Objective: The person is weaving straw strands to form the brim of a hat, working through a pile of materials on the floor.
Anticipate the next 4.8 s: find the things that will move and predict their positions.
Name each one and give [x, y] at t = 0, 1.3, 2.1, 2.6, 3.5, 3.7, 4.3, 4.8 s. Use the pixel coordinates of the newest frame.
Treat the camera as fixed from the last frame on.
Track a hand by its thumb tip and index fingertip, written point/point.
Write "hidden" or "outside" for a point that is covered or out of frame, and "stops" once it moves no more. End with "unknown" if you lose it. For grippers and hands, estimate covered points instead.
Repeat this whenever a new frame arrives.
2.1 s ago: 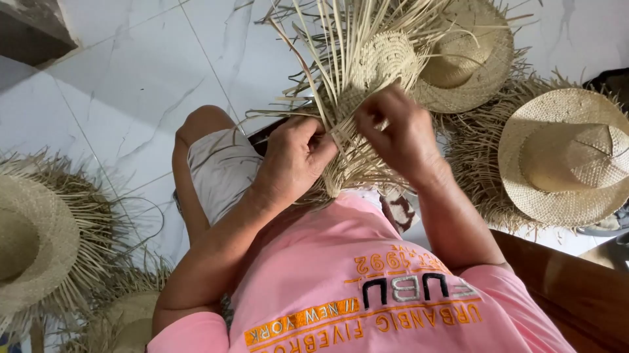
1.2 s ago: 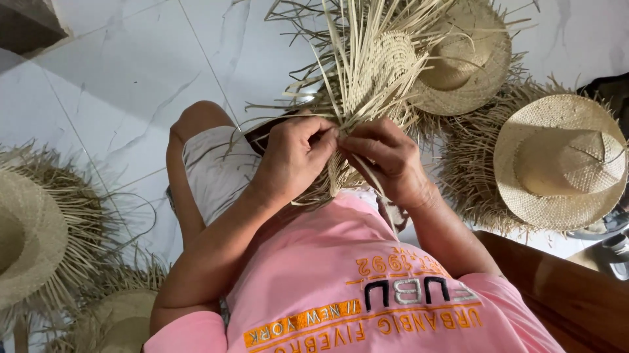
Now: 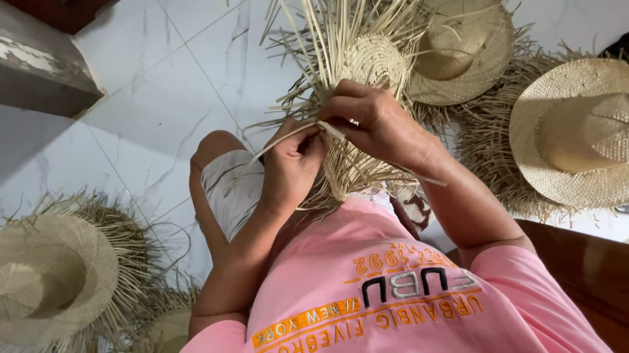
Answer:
partly woven straw hat with long loose strands: [362, 86] [328, 104] [290, 113] [244, 116] [315, 136] [285, 132] [234, 137] [283, 104]
left hand: [323, 135]/[327, 138] [292, 144]/[290, 145] [258, 158]/[258, 153] [223, 158]/[227, 155] [302, 212]/[304, 225] [266, 182]/[269, 192] [210, 190]/[224, 190] [225, 208]/[241, 201]
right hand: [328, 124]/[322, 122] [309, 156]/[312, 156] [270, 157]/[265, 153] [331, 128]/[321, 125] [354, 153]/[349, 120] [268, 116]/[288, 110] [318, 138]/[309, 137] [319, 128]/[318, 104]

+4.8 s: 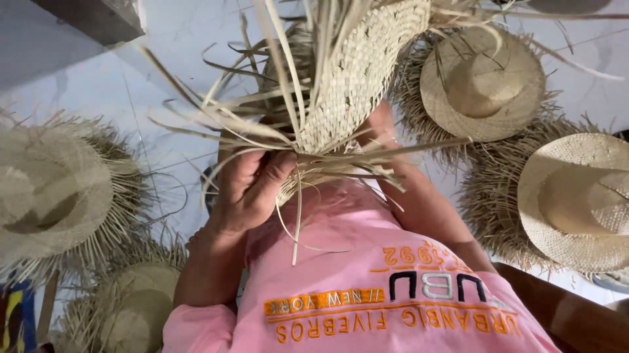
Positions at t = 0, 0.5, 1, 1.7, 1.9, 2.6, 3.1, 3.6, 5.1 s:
partly woven straw hat with long loose strands: [342, 88] [322, 77] [349, 104] [364, 99] [363, 100] [379, 114] [389, 123] [363, 128] [382, 101]
left hand: [290, 160]/[301, 159] [252, 129]/[257, 120] [301, 128]/[300, 139] [327, 138]/[315, 131] [328, 138]/[322, 131] [347, 141]/[338, 146] [345, 161]/[346, 158] [330, 152]/[334, 161] [333, 136]/[333, 147]
right hand: [350, 126]/[356, 104] [379, 89]/[366, 86] [404, 127]/[401, 117] [339, 135]/[333, 125] [338, 137]/[335, 125] [309, 195]/[305, 189] [309, 226]/[294, 215] [352, 153]/[351, 165] [356, 146]/[355, 142]

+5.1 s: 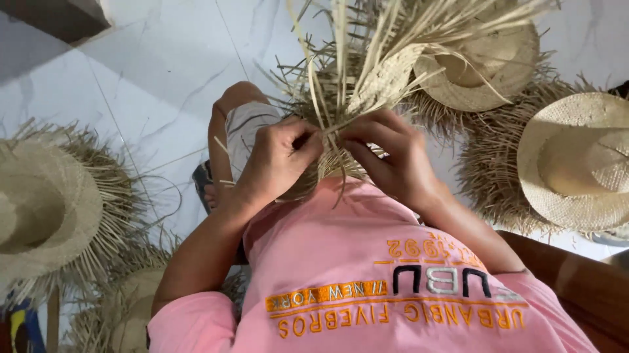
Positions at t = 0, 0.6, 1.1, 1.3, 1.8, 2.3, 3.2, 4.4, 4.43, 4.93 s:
partly woven straw hat with long loose strands: [369, 93] [361, 91] [361, 94] [354, 97] [380, 88] [370, 84] [358, 83] [330, 89] [331, 90] [321, 108]
left hand: [321, 134]/[321, 146] [320, 136]/[320, 144] [313, 142]/[320, 145] [314, 134]/[320, 135] [334, 143]/[331, 144] [328, 130]/[335, 131] [333, 134]/[330, 137] [313, 117]/[307, 124] [315, 119]/[309, 124] [313, 123]/[304, 129]
right hand: [346, 143]/[344, 139] [329, 132]/[330, 124] [331, 160]/[328, 149] [333, 160]/[335, 150] [340, 135]/[329, 136] [340, 137]/[339, 130] [349, 121]/[340, 128] [339, 130]/[333, 137] [337, 130]/[332, 140] [364, 157]/[357, 162]

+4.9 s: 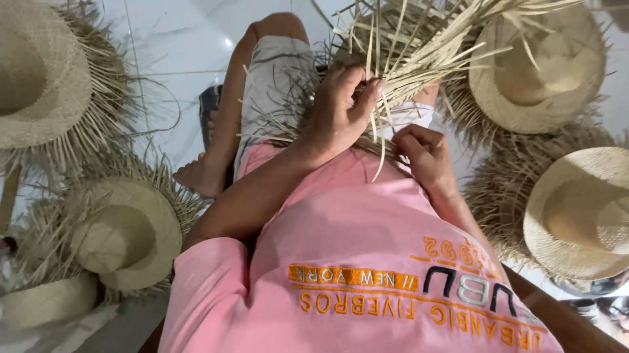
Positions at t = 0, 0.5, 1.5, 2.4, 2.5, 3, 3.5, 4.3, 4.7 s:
partly woven straw hat with long loose strands: [385, 74] [414, 54] [412, 50] [510, 101] [491, 102] [426, 73] [417, 74] stops
left hand: [380, 87]/[368, 90] [376, 105]/[375, 103] [345, 105]/[344, 102] [463, 123]/[444, 109] [433, 141]/[402, 136] [289, 128]/[286, 135] [308, 74]/[285, 46] outside outside
right hand: [403, 140]/[393, 144] [473, 110]/[461, 107] [422, 72]/[377, 83] [434, 59]/[458, 42] [427, 65]/[450, 47] [392, 92]/[403, 59] [361, 85]/[405, 45] [375, 79]/[408, 48] [367, 79]/[402, 48]

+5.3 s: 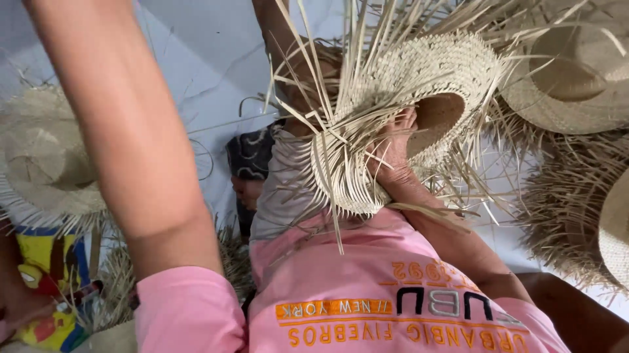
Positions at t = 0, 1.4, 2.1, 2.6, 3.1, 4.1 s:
partly woven straw hat with long loose strands: [408, 118] [413, 118] [404, 130] [385, 119] stops
right hand: [361, 141]/[387, 106] [348, 178]/[344, 150] [413, 292]/[410, 291] [335, 181]/[342, 178] [381, 165]/[361, 158] [364, 146]/[366, 140]

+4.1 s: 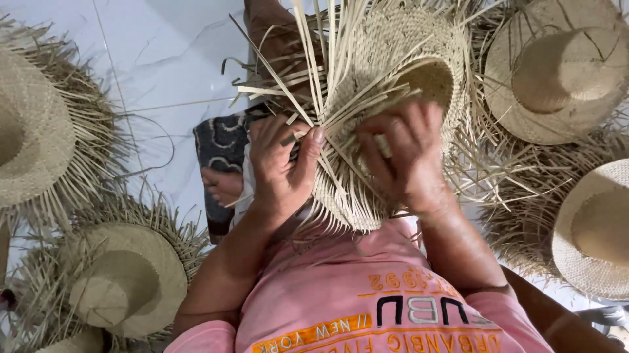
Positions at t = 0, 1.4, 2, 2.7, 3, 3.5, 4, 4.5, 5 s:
partly woven straw hat with long loose strands: [391, 103] [413, 107] [406, 109] [410, 120] [409, 134] [394, 128] [391, 112] [390, 112] [394, 108]
left hand: [319, 130]/[315, 135] [320, 139]/[309, 135] [318, 134]/[320, 135] [321, 134]/[312, 138] [322, 159]/[316, 161] [302, 151]/[311, 154] [298, 152]/[308, 150] [310, 150]/[306, 153] [305, 150]/[309, 138]
right hand: [363, 132]/[365, 125] [330, 140]/[325, 122] [328, 134]/[319, 115] [307, 201]/[307, 191] [267, 240]/[262, 231] [307, 194]/[304, 183] [310, 160]/[319, 157] [323, 138]/[326, 136] [324, 157]/[323, 132]

